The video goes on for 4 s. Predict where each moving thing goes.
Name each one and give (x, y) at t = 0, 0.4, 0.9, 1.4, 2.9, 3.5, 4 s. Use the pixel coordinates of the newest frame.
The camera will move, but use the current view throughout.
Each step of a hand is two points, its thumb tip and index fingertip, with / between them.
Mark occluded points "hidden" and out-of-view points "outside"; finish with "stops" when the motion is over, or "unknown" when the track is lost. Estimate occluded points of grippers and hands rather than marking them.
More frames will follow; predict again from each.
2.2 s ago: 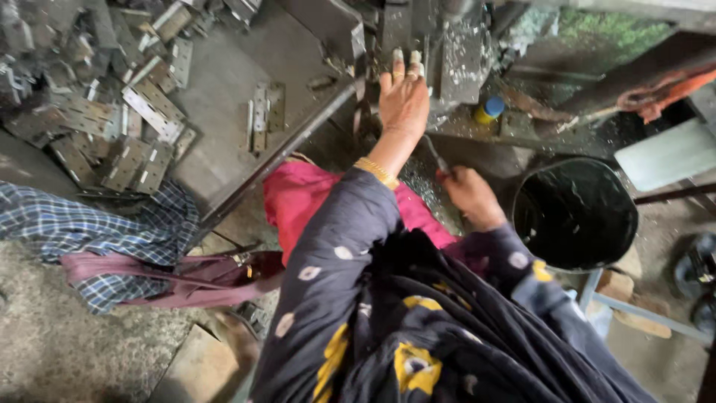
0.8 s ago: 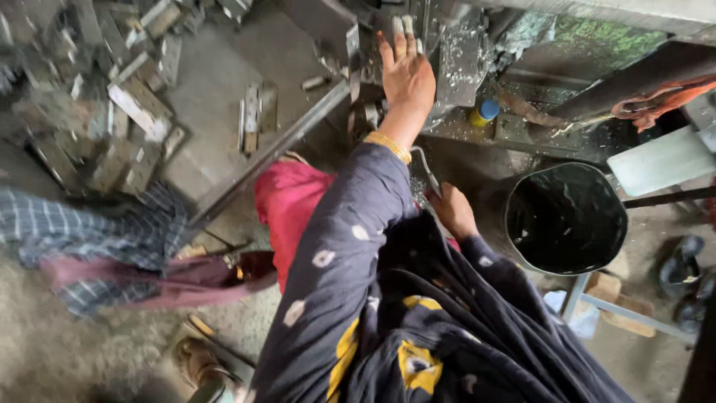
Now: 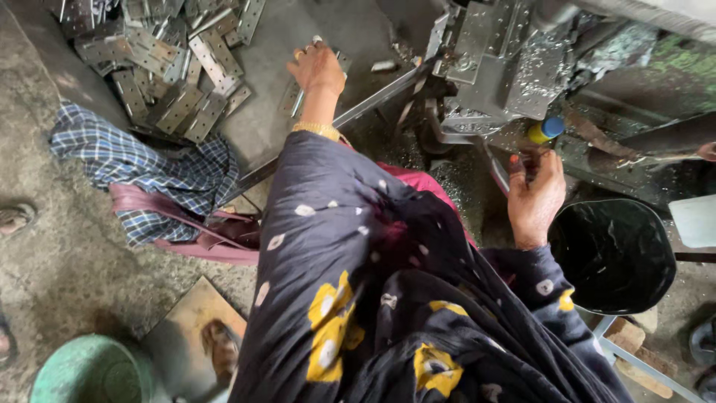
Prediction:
bent metal lever handle: (493, 168) (493, 168) (501, 169) (500, 167) (493, 170) (481, 188) (484, 182)
steel hinge: (338, 65) (351, 70) (480, 69) (492, 80) (493, 64) (488, 54) (493, 38)
left hand: (337, 69)/(321, 40) (340, 76)/(324, 65) (459, 89)/(481, 71) (500, 118)/(485, 97) (492, 89)/(493, 69) (493, 80)/(494, 65) (499, 66)/(503, 38)
right hand: (515, 159)/(528, 152) (516, 162)/(527, 160) (491, 177)/(514, 163) (478, 188)/(503, 177) (479, 194)/(483, 197) (477, 198)/(489, 207) (473, 195)/(493, 195)

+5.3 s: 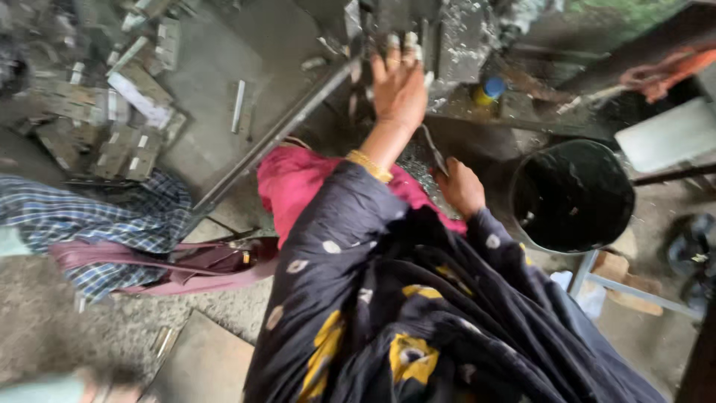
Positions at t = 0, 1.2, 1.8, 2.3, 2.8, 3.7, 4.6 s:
steel hinge: (401, 47) (398, 32) (398, 21) hidden hidden hidden hidden
steel hinge: (242, 107) (242, 107) (242, 107) (240, 104) (239, 101) (223, 124) (334, 86)
left hand: (431, 75)/(417, 49) (416, 62)/(413, 45) (415, 47)/(409, 29) (264, 109)/(251, 103) (256, 109)/(209, 87) (233, 112)/(210, 98) (333, 71)/(326, 56)
right hand: (433, 175)/(448, 177) (429, 166)/(445, 174) (433, 175)/(444, 174) (445, 146)/(455, 134) (440, 152)/(455, 137) (440, 157)/(456, 145) (437, 165)/(459, 143)

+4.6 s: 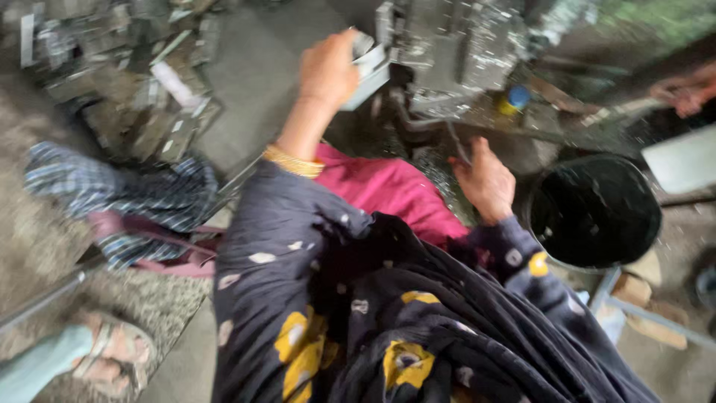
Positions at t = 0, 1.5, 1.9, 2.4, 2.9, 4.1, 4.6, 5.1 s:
bent metal lever handle: (458, 143) (451, 144) (450, 152) (445, 161) (465, 135) (450, 144) (447, 140) (438, 163)
steel hinge: (365, 74) (426, 23) (426, 26) (430, 13) (426, 82) (423, 55) (423, 30) (420, 21)
left hand: (363, 64)/(359, 49) (433, 63)/(433, 53) (436, 61)/(431, 44) (443, 37)/(443, 9) (433, 102)/(443, 84) (440, 76)/(434, 58) (432, 57)/(433, 36) (437, 44)/(431, 21)
right hand: (455, 162)/(477, 143) (451, 173)/(459, 174) (445, 176)/(454, 178) (445, 173)/(460, 178) (469, 137)/(488, 123) (447, 167)/(460, 172) (453, 169)/(461, 170) (446, 179)/(456, 178)

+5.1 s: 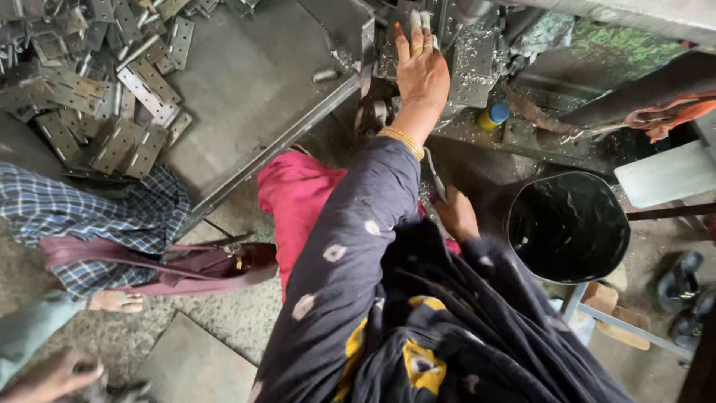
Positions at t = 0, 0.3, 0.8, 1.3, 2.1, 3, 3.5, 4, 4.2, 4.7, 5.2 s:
bent metal lever handle: (434, 176) (431, 162) (431, 162) (431, 162) (444, 160) (446, 167) (442, 162) (443, 159) (447, 157) (444, 159) (444, 175)
steel hinge: hidden hidden hidden (393, 74) (423, 53) (425, 53) (421, 41) (416, 68) (416, 89) (418, 83) (424, 63)
left hand: (435, 51)/(430, 27) (389, 88)/(390, 65) (225, 93)/(224, 93) (378, 63)/(381, 45) (444, 85)/(437, 59) (435, 75)/(434, 48) (436, 67)/(437, 45) (441, 103)/(426, 76) (427, 110)/(429, 94) (438, 108)/(427, 82) (443, 91)/(434, 70)
right hand: (439, 187)/(449, 186) (451, 176)/(470, 165) (474, 157)/(485, 156) (464, 142)/(472, 135) (438, 182)/(447, 189) (440, 187)/(447, 187) (442, 185)/(459, 189) (440, 186)/(457, 172) (441, 183)/(459, 164) (433, 181)/(456, 172) (439, 192)/(448, 203)

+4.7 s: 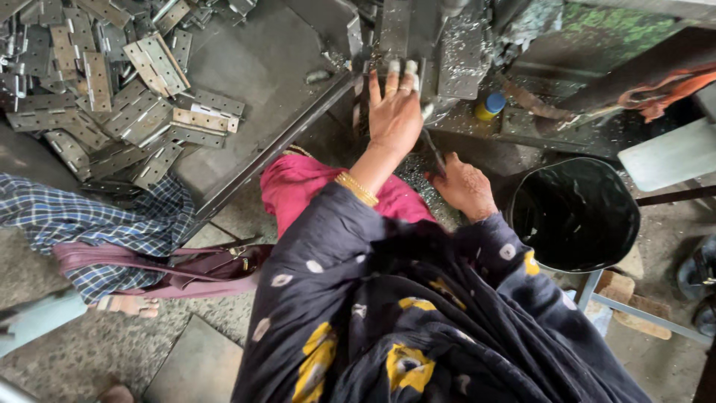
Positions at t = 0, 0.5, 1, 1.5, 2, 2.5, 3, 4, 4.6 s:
bent metal lever handle: (434, 151) (437, 167) (434, 154) (431, 158) (426, 172) (417, 152) (417, 152) (434, 147) (427, 157)
steel hinge: (403, 76) (407, 56) (402, 30) (407, 31) (400, 27) hidden hidden hidden hidden
steel hinge: (209, 114) (209, 114) (209, 114) (209, 114) (209, 114) (192, 117) (246, 95) (399, 40) (396, 24)
left hand: (425, 99)/(412, 74) (429, 82)/(419, 61) (419, 63)/(414, 51) (418, 64)/(413, 40) (419, 50)/(416, 41) (202, 116)/(195, 96) (260, 91)/(254, 76) (417, 70)/(411, 45) (419, 51)/(413, 24)
right hand: (427, 174)/(450, 163) (434, 184)/(445, 194) (437, 181)/(438, 184) (430, 178)/(443, 185) (429, 183)/(446, 188) (459, 148)/(469, 136) (433, 147)/(454, 134) (433, 172)/(445, 175) (429, 174)/(439, 177)

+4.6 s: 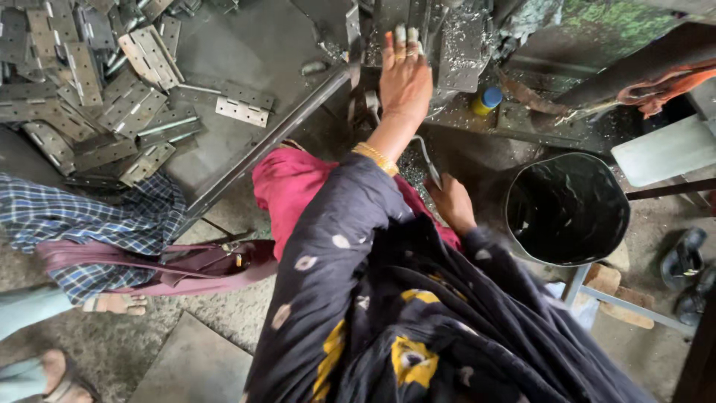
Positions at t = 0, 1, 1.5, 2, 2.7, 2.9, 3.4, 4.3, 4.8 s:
bent metal lever handle: (430, 166) (433, 166) (434, 161) (433, 154) (430, 169) (435, 154) (427, 168) (426, 162) (445, 163)
steel hinge: (405, 40) (403, 40) (425, 53) (407, 60) (402, 62) (404, 59) (397, 50) (390, 28) hidden
steel hinge: (245, 104) (245, 104) (245, 104) (245, 104) (245, 104) (245, 104) (245, 104) (245, 104) (256, 125)
left hand: (422, 62)/(416, 34) (426, 62)/(419, 38) (432, 72)/(429, 61) (415, 75)/(411, 55) (424, 87)/(415, 65) (419, 89)/(416, 89) (417, 71)/(413, 48) (411, 52)/(412, 24) (257, 119)/(256, 96)
right hand: (430, 182)/(440, 184) (434, 180)/(449, 172) (441, 157)/(455, 143) (438, 168)/(456, 148) (427, 176)/(440, 182) (432, 178)/(444, 186) (433, 185)/(445, 187) (430, 190)/(440, 185) (461, 147)/(470, 140)

